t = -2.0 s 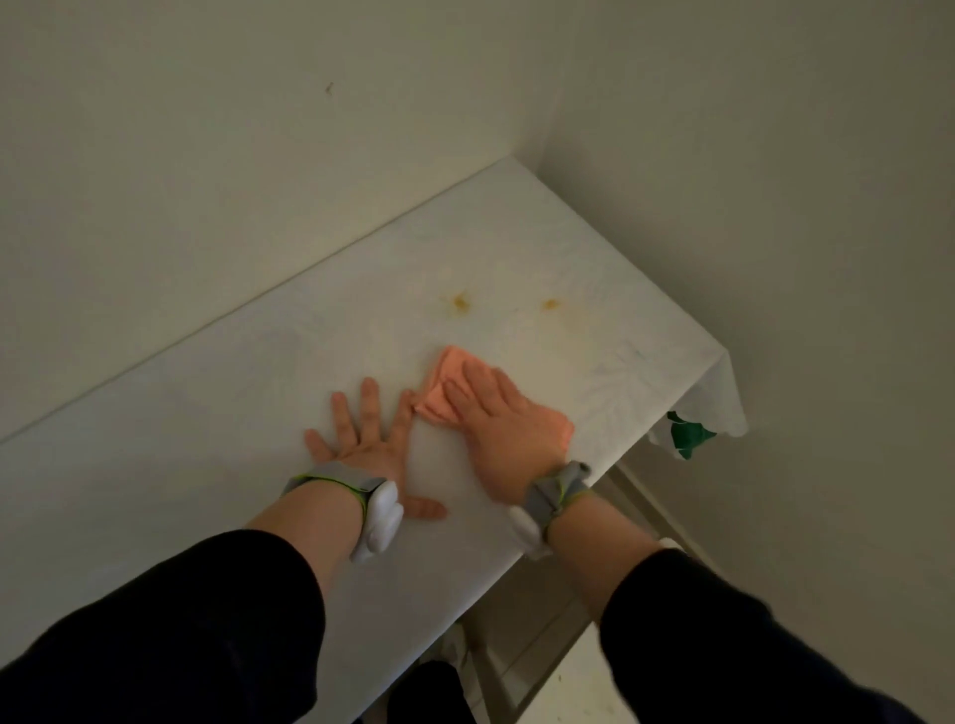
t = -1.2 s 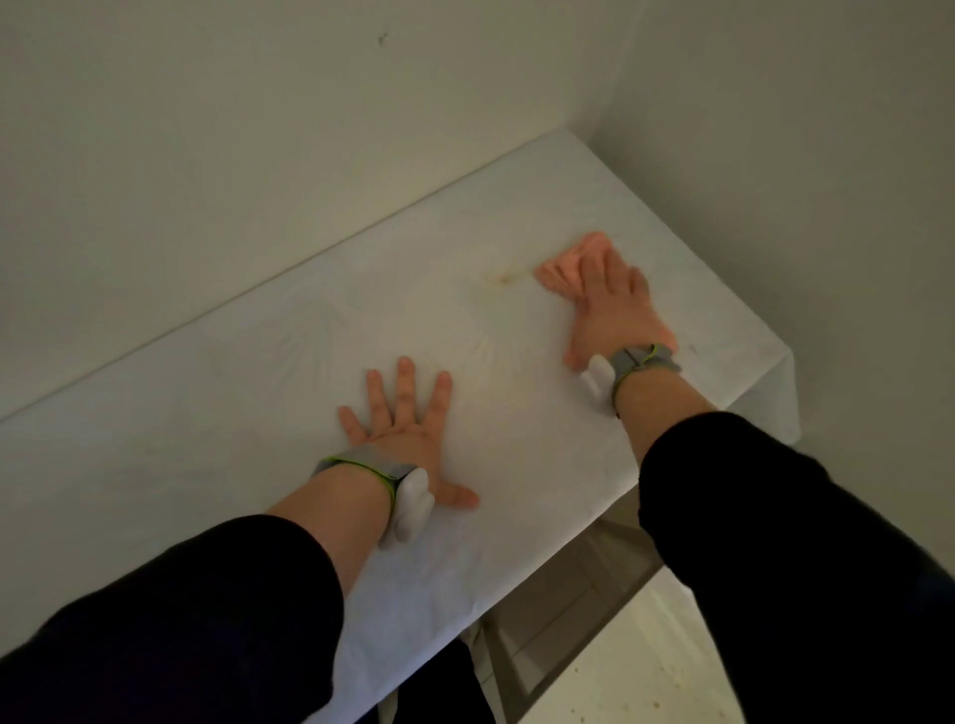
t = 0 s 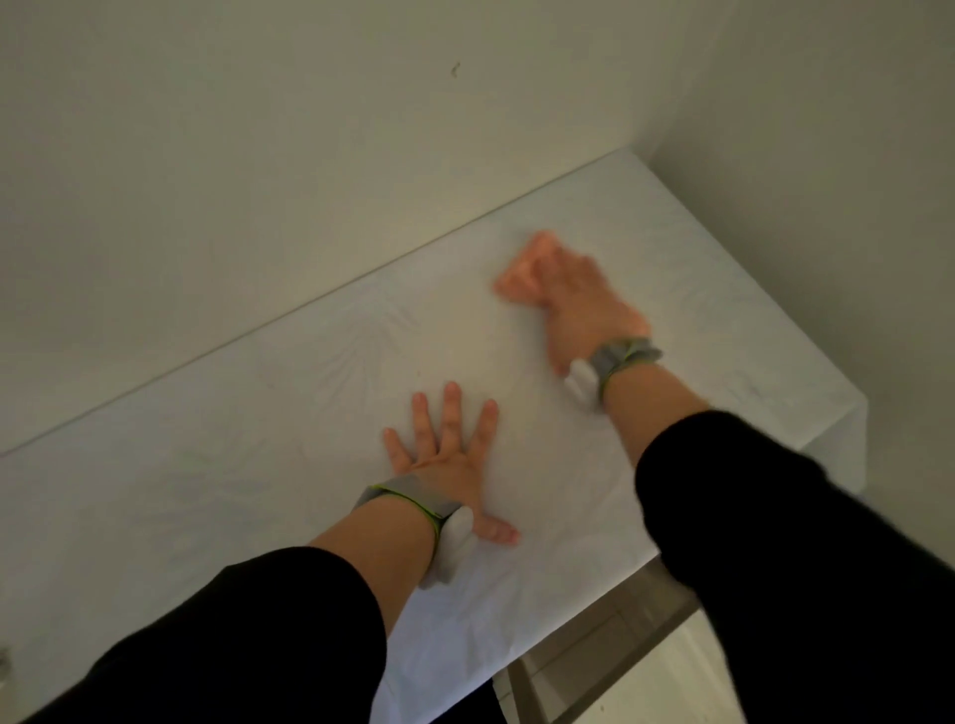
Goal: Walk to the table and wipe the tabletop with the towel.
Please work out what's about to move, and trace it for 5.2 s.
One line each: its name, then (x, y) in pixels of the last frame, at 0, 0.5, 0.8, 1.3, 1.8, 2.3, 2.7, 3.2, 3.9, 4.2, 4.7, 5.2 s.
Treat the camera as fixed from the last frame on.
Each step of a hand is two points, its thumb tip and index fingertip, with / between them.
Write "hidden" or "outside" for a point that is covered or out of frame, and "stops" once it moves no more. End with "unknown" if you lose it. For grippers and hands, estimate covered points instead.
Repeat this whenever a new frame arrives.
pink towel: (560, 287) (492, 292) (572, 274) (667, 368) (683, 388) (660, 369) (617, 343) (538, 427) (536, 420) (494, 443) (458, 530) (401, 577)
left hand: (515, 543)/(490, 400) (513, 541)/(490, 402) (515, 543)/(491, 403) (516, 539)/(487, 400) (515, 537)/(486, 399) (517, 536)/(486, 396) (514, 537)/(486, 397) (489, 518)/(482, 399) (310, 607)/(261, 470) (280, 645)/(233, 498) (285, 640)/(237, 491) (256, 631)/(224, 494)
right hand: (552, 330)/(532, 254) (501, 319)/(467, 261) (556, 300)/(548, 245) (648, 389)/(660, 332) (666, 413)/(678, 351) (637, 431)/(654, 338) (605, 417)/(611, 316) (513, 443)/(508, 393) (518, 434)/(515, 378) (465, 455)/(476, 402) (431, 630)/(450, 489) (376, 689)/(395, 529)

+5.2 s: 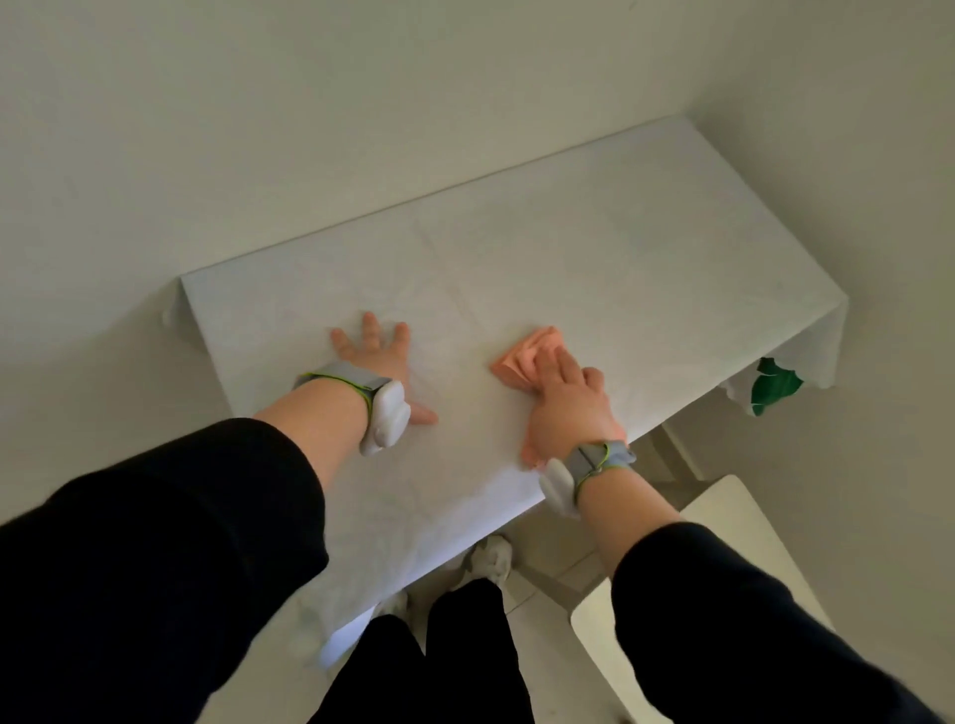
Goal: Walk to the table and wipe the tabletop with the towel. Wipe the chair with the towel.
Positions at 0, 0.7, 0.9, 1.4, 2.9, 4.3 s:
pink towel: (549, 381) (393, 471) (493, 412) (439, 499) outside (672, 708)
left hand: (431, 418)/(397, 319) (298, 421)/(326, 372) (301, 420)/(325, 367) (310, 419)/(329, 366) outside (686, 650)/(656, 659)
right hand: (528, 461)/(539, 350) (406, 532)/(364, 445) (474, 472)/(483, 374) (437, 529)/(401, 476) outside (687, 697)/(689, 670)

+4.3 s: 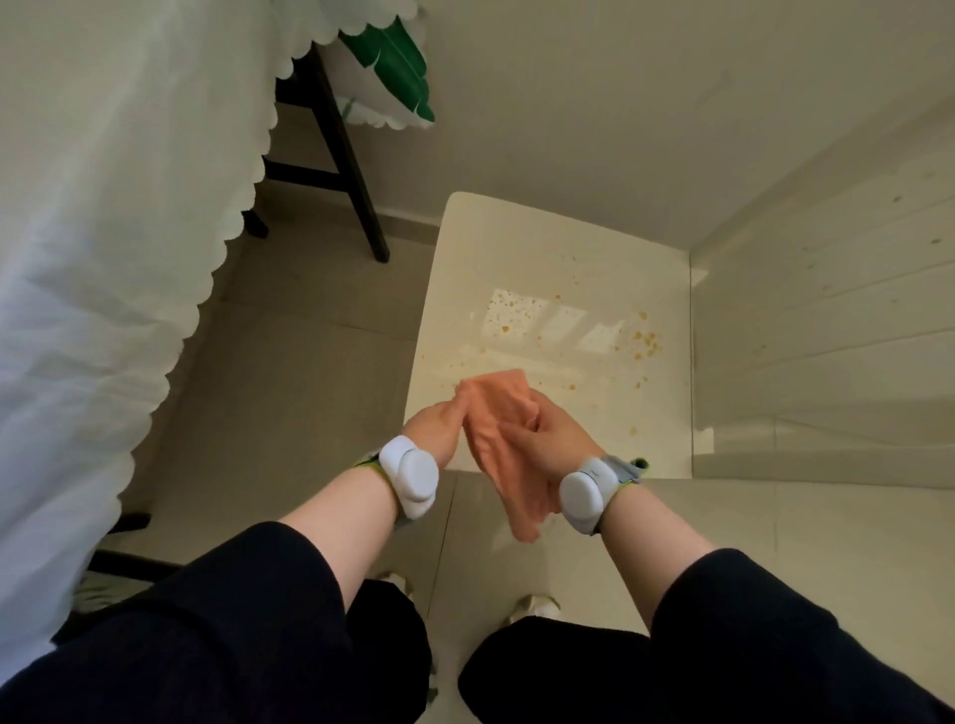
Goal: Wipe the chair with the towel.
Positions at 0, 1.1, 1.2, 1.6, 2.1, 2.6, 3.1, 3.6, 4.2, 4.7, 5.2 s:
pink towel: (504, 445) (458, 311) (460, 313) (482, 410) (468, 419) (559, 372) (479, 387) (460, 312) (510, 278) (503, 333) (541, 324)
left hand: (468, 384)/(473, 419) (389, 352)/(402, 354) (392, 352)/(400, 352) (403, 355)/(404, 352) (429, 359)/(415, 355) (417, 348)/(413, 353) (414, 302)/(420, 327) (418, 319)/(417, 301) (426, 324)/(418, 296) (435, 322)/(421, 297) (498, 352)/(458, 273)
right hand: (501, 423)/(494, 397) (444, 303)/(436, 270) (442, 306)/(438, 275) (472, 410)/(453, 379) (446, 414)/(441, 374) (547, 365)/(558, 328) (454, 386)/(435, 361) (448, 311)/(430, 283) (499, 269)/(498, 232) (492, 327)/(483, 290) (529, 311)/(526, 296)

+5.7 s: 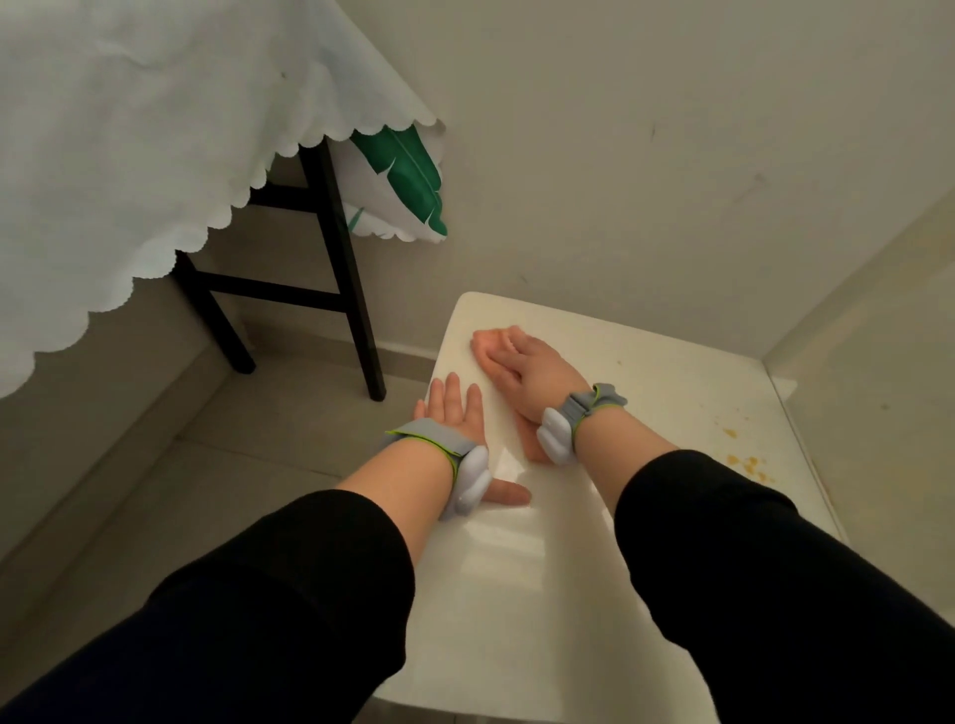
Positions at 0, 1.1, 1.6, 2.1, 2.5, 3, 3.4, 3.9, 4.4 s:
pink towel: (510, 381) (521, 398) (627, 378) (629, 389) (608, 472) (612, 548) (736, 583) (685, 443) (709, 391)
left hand: (521, 500)/(470, 380) (520, 499)/(468, 381) (520, 498)/(468, 381) (519, 498)/(468, 380) (523, 497)/(469, 379) (560, 471)/(544, 391) (655, 541)/(639, 419) (655, 505)/(610, 391) (649, 506)/(607, 393)
right hand: (489, 361)/(478, 342) (511, 392)/(497, 358) (610, 384)/(616, 342) (613, 387)/(617, 351) (596, 465)/(582, 416) (591, 542)/(578, 484) (710, 586)/(687, 525) (674, 442)/(663, 397) (690, 383)/(704, 349)

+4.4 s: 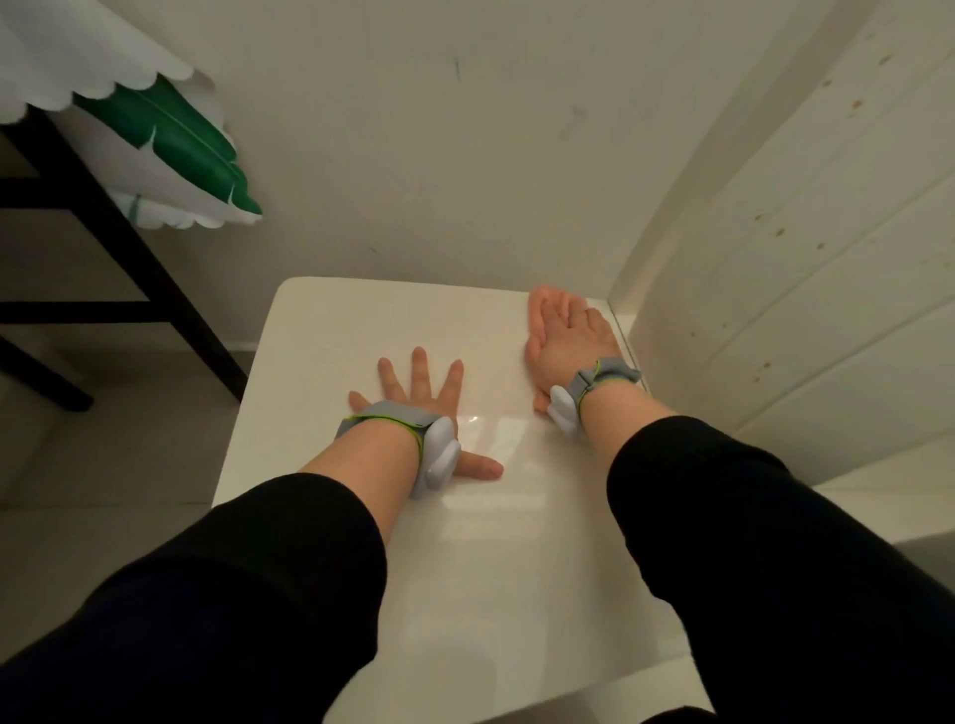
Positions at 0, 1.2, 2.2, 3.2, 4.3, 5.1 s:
pink towel: (558, 340) (641, 486) (631, 457) (620, 445) (495, 480) (414, 456)
left hand: (500, 475)/(454, 364) (552, 519)/(505, 398) (544, 516)/(504, 397) (543, 516)/(504, 397) (370, 425)/(384, 384) (306, 439)/(305, 436)
right hand: (536, 336)/(549, 298) (627, 481)/(641, 421) (624, 458)/(641, 400) (613, 442)/(608, 376) (457, 490)/(470, 430) (384, 474)/(391, 401)

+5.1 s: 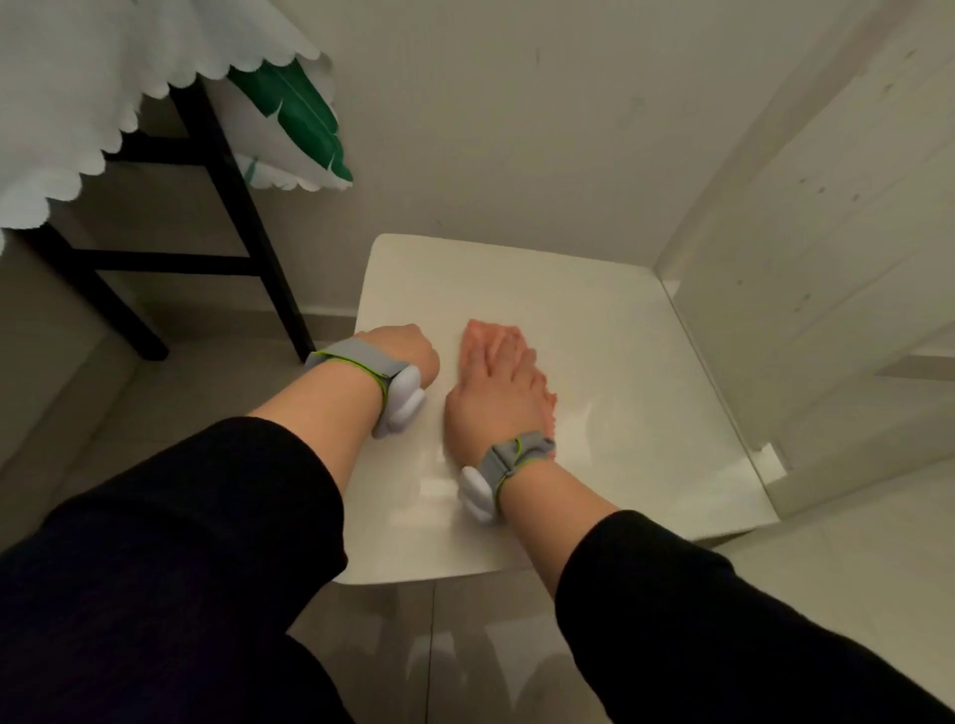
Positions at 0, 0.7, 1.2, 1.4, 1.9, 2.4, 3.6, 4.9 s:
pink towel: (501, 373) (574, 432) (677, 407) (660, 391) (751, 349) (744, 337) (796, 243) (826, 256)
left hand: (414, 354)/(407, 356) (516, 385)/(517, 350) (555, 416)/(568, 387) (561, 418)/(565, 397) (576, 412)/(565, 406) (565, 403)/(569, 387) (571, 417)/(569, 423) (687, 329)/(690, 283)
right hand: (477, 385)/(483, 328) (551, 432)/(545, 379) (661, 407)/(664, 355) (655, 404)/(643, 358) (716, 354)/(710, 346) (705, 344)/(701, 321) (747, 263)/(729, 233) (792, 281)/(757, 243)

